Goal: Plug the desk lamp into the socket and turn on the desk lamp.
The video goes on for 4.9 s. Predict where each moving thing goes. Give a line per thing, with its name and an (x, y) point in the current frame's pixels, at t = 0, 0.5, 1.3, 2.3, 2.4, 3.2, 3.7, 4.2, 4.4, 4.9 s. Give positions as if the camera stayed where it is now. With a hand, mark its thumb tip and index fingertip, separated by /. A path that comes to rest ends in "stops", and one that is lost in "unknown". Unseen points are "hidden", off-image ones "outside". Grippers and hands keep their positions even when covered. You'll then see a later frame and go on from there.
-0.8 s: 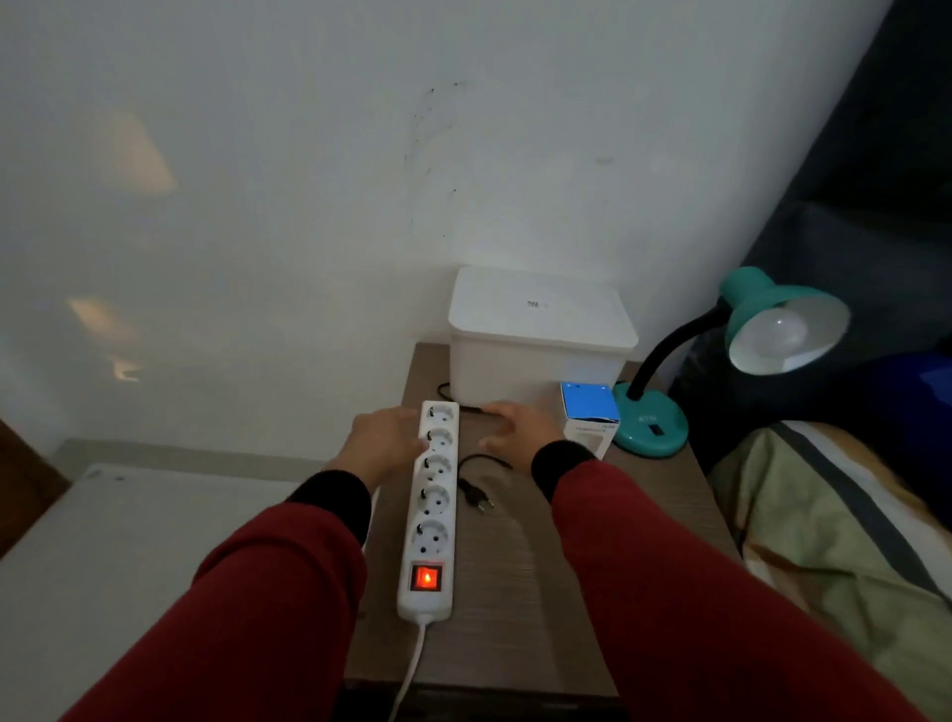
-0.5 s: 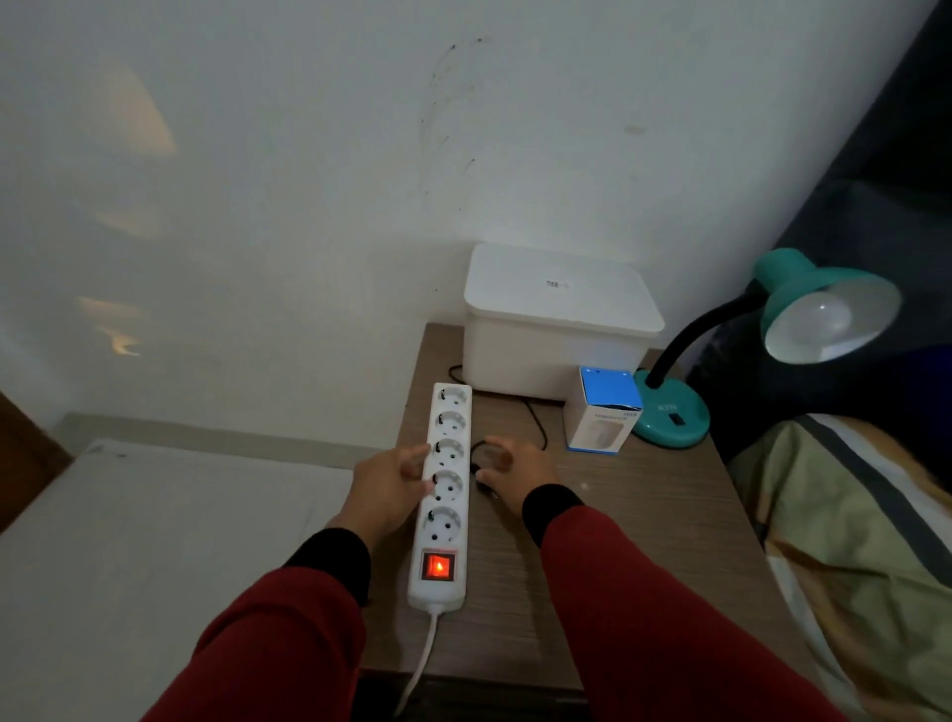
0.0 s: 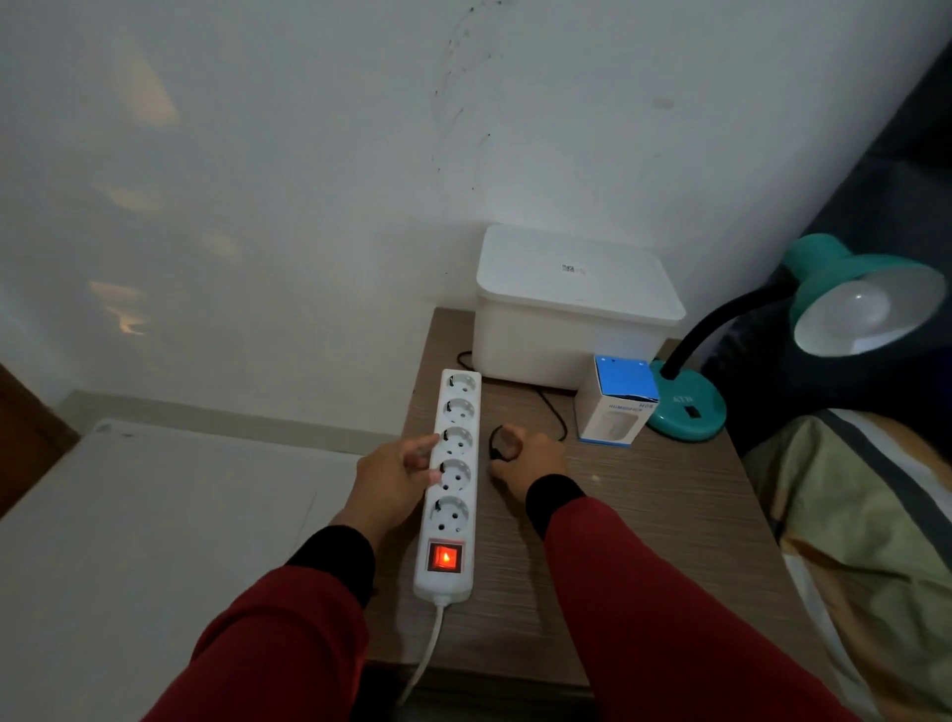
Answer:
black lamp plug with cord: (495, 467) (474, 451) (449, 472) stops
left hand: (441, 474)/(438, 433) (440, 475)/(437, 434) (436, 472)/(434, 435) (471, 423)/(448, 401) (482, 404)/(463, 385) (713, 398)/(692, 376) (669, 446)/(671, 418) (668, 439)/(673, 422) (673, 432)/(671, 423) (679, 430)/(669, 419)
right hand: (491, 460)/(505, 422) (474, 438)/(480, 379) (441, 469)/(450, 456) (537, 419)/(549, 400) (558, 420)/(578, 396) (721, 421)/(717, 390) (690, 449)/(695, 421) (690, 439)/(688, 414) (688, 437)/(690, 411) (688, 435)/(694, 405)

